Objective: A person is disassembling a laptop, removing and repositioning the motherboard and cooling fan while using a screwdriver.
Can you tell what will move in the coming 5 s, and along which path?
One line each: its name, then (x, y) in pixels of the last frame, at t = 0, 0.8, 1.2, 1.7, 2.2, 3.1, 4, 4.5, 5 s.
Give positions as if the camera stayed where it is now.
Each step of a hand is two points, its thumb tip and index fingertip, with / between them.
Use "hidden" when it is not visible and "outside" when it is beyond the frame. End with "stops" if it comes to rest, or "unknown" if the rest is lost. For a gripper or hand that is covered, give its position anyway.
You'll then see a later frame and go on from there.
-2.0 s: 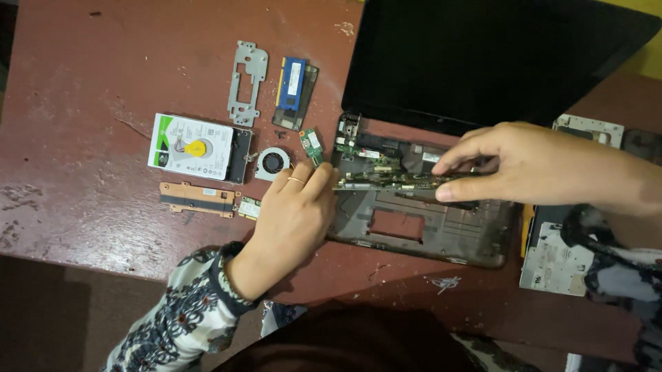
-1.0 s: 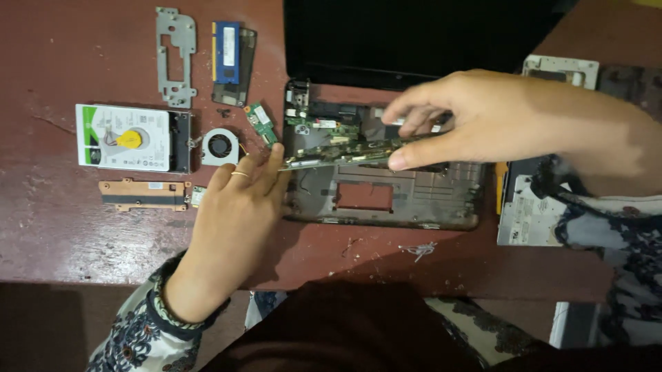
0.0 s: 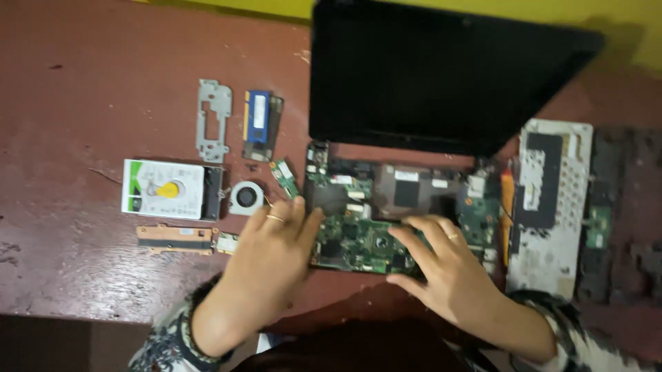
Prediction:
green laptop motherboard: (393, 242) (383, 234) (376, 229) (376, 229) (377, 220) (391, 237) (383, 219) (379, 219) (381, 224)
left hand: (300, 245)/(316, 211) (308, 243)/(319, 216) (308, 239)/(320, 217) (311, 243)/(324, 222) (309, 239)/(321, 218) (315, 231)/(319, 211) (321, 242)/(321, 217) (319, 238)/(318, 225) (312, 233)/(309, 243)
right hand: (388, 279)/(392, 231) (345, 202)/(367, 176) (355, 209)/(364, 186) (355, 227)/(364, 197) (357, 221)/(359, 201) (375, 249)/(376, 258) (362, 215)/(360, 208) (364, 217)/(363, 220) (366, 228)/(372, 222)

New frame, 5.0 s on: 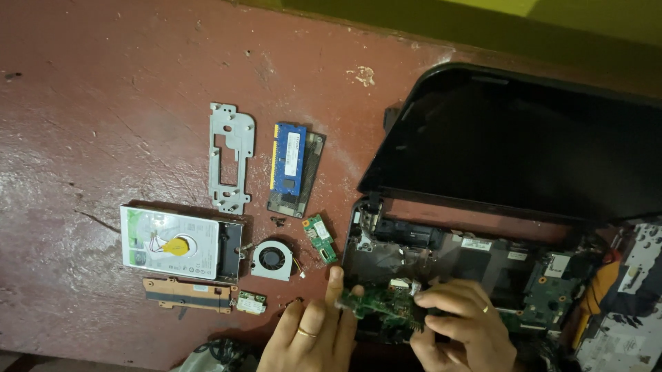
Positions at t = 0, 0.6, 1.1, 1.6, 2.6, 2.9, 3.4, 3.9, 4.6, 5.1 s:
green laptop motherboard: (440, 319) (442, 325) (441, 324) (430, 312) (427, 312) (427, 311) (423, 311) (428, 317) (440, 340) (438, 344)
left hand: (351, 316)/(345, 320) (353, 331)/(354, 298) (351, 327)/(356, 293) (345, 323)/(354, 288) (342, 323)/(352, 290) (341, 323)/(351, 290) (342, 323)/(352, 291) (337, 325)/(350, 291) (336, 329)/(349, 291) (336, 331)/(347, 290)
right hand: (418, 314)/(430, 320) (421, 347)/(442, 336) (424, 353)/(441, 336) (431, 305)/(441, 296) (426, 276)/(438, 255) (422, 272)/(431, 252) (405, 278)/(421, 250) (393, 279)/(415, 243) (358, 286)/(360, 240) (349, 291)/(357, 244)

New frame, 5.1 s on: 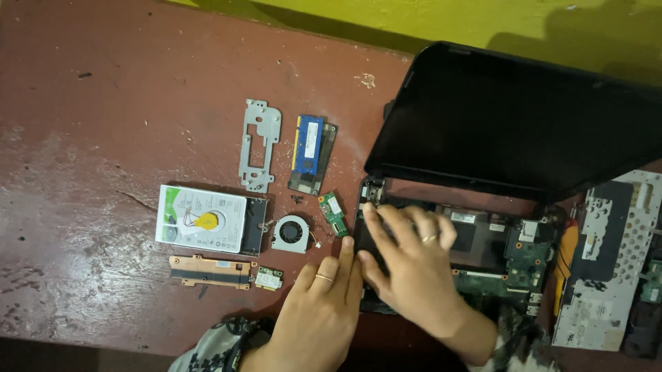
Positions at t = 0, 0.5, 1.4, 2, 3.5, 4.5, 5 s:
green laptop motherboard: (440, 283) (443, 286) (450, 291) stops
left hand: (350, 289)/(358, 254) (350, 295)/(358, 257) (349, 296)/(360, 256) (438, 289)/(426, 236) (407, 308)/(386, 273) (402, 310)/(360, 278) (396, 308)/(372, 282)
right hand: (362, 248)/(367, 207) (368, 255)/(373, 210) (390, 273)/(389, 227) (453, 320)/(461, 273) (450, 321)/(466, 272) (520, 323)/(553, 285) (519, 318)/(538, 292)

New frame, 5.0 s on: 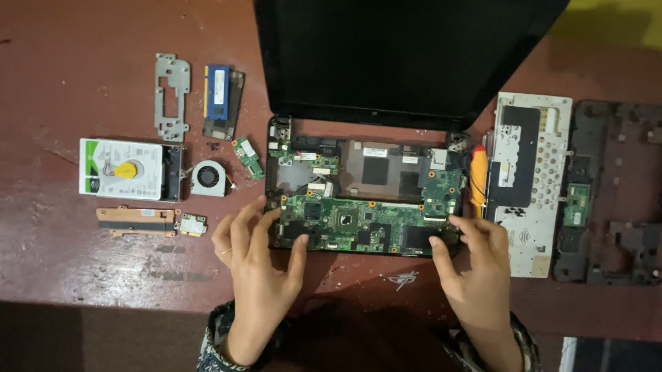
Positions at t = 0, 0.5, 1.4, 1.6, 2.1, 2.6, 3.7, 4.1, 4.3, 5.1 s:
green laptop motherboard: (365, 219) (365, 219) (373, 215) (372, 216) (371, 216) (372, 218) (369, 223) (385, 220) (385, 223) (379, 217)
thin black cable with white connector: (479, 191) (477, 189) (473, 185) (482, 162) (506, 103) hidden hidden hidden hidden hidden
left hand: (304, 236)/(279, 212) (307, 230)/(279, 213) (371, 259)/(365, 206) (368, 251)/(366, 204) (340, 250)/(360, 203) (329, 246)/(362, 199) (345, 275)/(369, 199) (358, 273)/(367, 193) (373, 277)/(368, 197) (367, 258)/(372, 188)
right hand: (433, 244)/(450, 218) (464, 198)/(507, 170) (472, 196)/(466, 202) (528, 153)/(514, 170) (507, 92)/(500, 105) (432, 215)/(427, 209) (404, 213)/(410, 191) (418, 192)/(428, 187) (416, 190)/(429, 188) (434, 266)/(427, 260)

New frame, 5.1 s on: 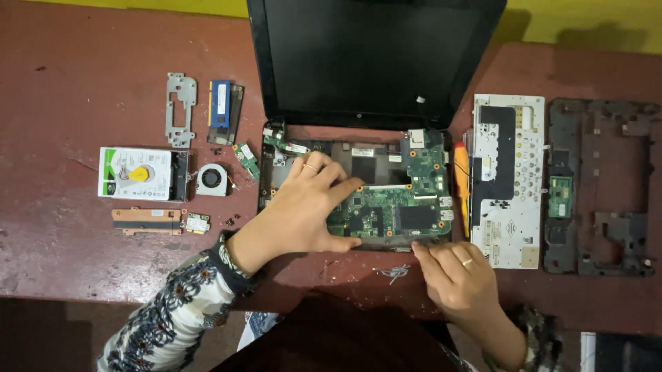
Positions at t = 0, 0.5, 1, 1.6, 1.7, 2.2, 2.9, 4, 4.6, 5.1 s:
green laptop motherboard: (366, 207) (357, 198) (345, 178) (341, 159) (339, 157) (332, 134) (333, 135) (340, 138) stops
left hand: (357, 246)/(358, 180) (345, 223)/(358, 175) (317, 193)/(349, 168) (309, 173)/(343, 160) (308, 170)/(342, 160) (302, 153)/(328, 159) (303, 161)/(334, 147) (304, 165)/(334, 143) stops
right hand: (421, 252)/(414, 248) (418, 257)/(407, 243) (414, 252)/(408, 244) (415, 251)/(408, 243) (415, 251)/(408, 242) (412, 260)/(417, 244) (413, 192)/(429, 169) (433, 180)/(442, 153) (414, 183)/(424, 160) (423, 174)/(444, 160)

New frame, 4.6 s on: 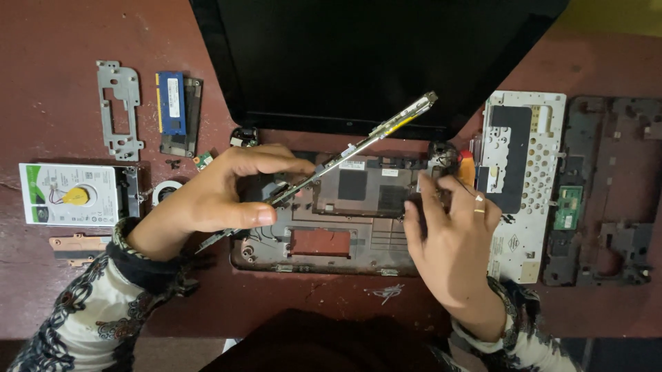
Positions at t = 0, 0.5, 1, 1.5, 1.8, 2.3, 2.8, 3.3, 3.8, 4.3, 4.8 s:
green laptop motherboard: (323, 170) (321, 172) (324, 169) (326, 167) (327, 167) (323, 169) (323, 168) (340, 193) (351, 210) (341, 206) (346, 235)
thin black cable with white connector: (455, 182) (454, 175) (455, 183) (458, 183) (459, 184) (460, 184) (462, 185) (462, 185) (468, 190) (447, 171) (459, 154)
left hand: (274, 216)/(316, 170) (275, 218)/(316, 171) (274, 218)/(315, 167) (275, 219)/(316, 171) (278, 217)/(316, 168) (275, 215)/(314, 168) (276, 212)/(315, 167) (290, 235)/(326, 184) (301, 261)/(334, 194) (295, 261)/(327, 192) (318, 296)/(337, 213)
right hand: (410, 202)/(423, 175) (421, 189)/(445, 172) (403, 202)/(420, 181) (392, 202)/(407, 180) (376, 227)/(391, 194) (449, 206)/(440, 175) (407, 232)/(423, 226) (387, 278)/(386, 228) (457, 216)/(438, 199) (435, 197)/(437, 201) (491, 166)/(466, 151)

